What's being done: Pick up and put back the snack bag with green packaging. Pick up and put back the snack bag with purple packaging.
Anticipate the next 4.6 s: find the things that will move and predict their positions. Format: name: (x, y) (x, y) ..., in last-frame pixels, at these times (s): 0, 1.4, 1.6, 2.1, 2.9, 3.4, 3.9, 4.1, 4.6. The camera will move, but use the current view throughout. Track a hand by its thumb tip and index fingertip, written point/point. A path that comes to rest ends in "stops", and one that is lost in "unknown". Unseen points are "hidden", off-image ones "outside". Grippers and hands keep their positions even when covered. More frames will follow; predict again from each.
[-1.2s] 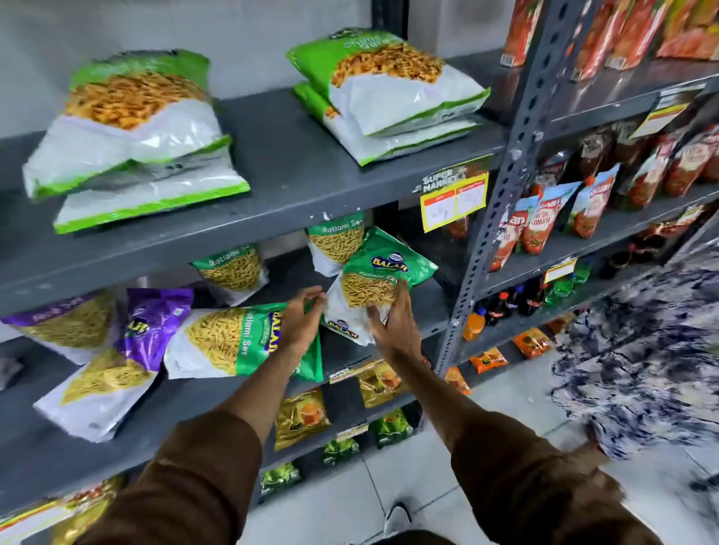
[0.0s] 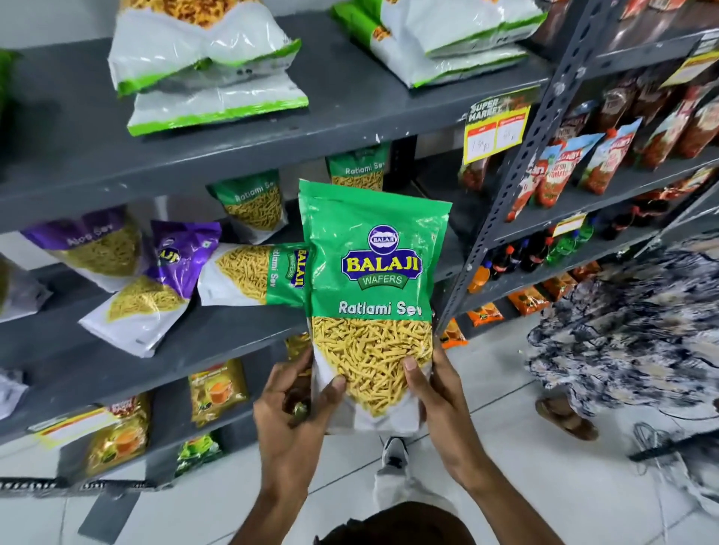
green Balaji Ratlami Sev snack bag: (371, 306) (407, 210) stops
green Balaji Ratlami Sev snack bag: (265, 275) (265, 275) (279, 273) (289, 310) (202, 351) (281, 291) (297, 242) stops
left hand: (344, 382)/(316, 346) (343, 234)/(336, 229) (274, 234)/(270, 232) (271, 288)/(262, 293) (149, 371)/(178, 355) (257, 299)/(263, 304) (271, 249)/(271, 252) (265, 253)/(272, 261) (127, 277)/(135, 270)
right hand: (403, 364)/(406, 325) (410, 265)/(431, 257) (336, 321)/(334, 316) (305, 319)/(315, 312) (275, 325)/(258, 314) (317, 269)/(310, 260) (327, 227)/(319, 218) (335, 240)/(332, 232) (218, 320)/(217, 314)

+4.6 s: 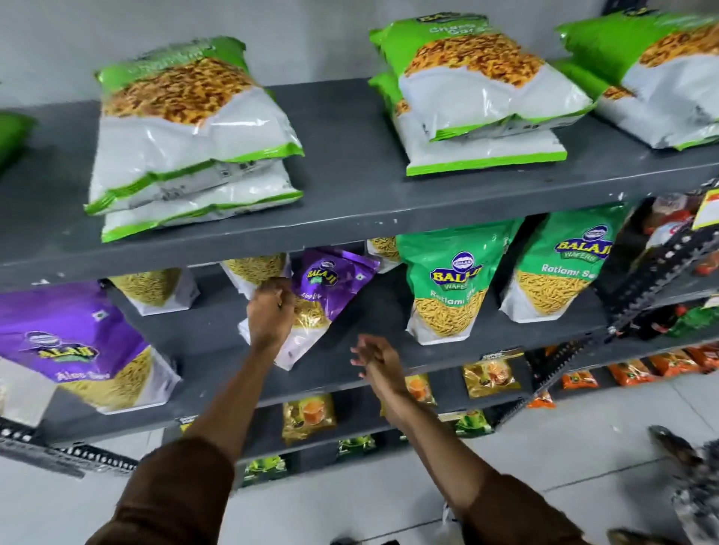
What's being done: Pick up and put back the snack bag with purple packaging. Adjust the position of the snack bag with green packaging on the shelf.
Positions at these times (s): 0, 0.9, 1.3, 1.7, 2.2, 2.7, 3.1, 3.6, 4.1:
purple Balaji Aloo Sev snack bag: (311, 301) (313, 373) (294, 401) (297, 378) (285, 307) (288, 313) (286, 313) (249, 317) (243, 319)
left hand: (286, 292)/(290, 285) (270, 428)/(262, 409) (245, 480)/(229, 443) (262, 435)/(256, 406) (261, 344)/(245, 321) (270, 356)/(244, 325) (279, 362)/(256, 336) (248, 364)/(223, 339) (352, 373)/(342, 347)
right hand: (359, 347)/(358, 341) (347, 446)/(357, 397) (342, 492)/(355, 423) (345, 447)/(346, 395) (313, 347)/(321, 308) (303, 354)/(337, 312) (311, 355)/(323, 321) (274, 363)/(291, 327) (398, 350)/(411, 316)

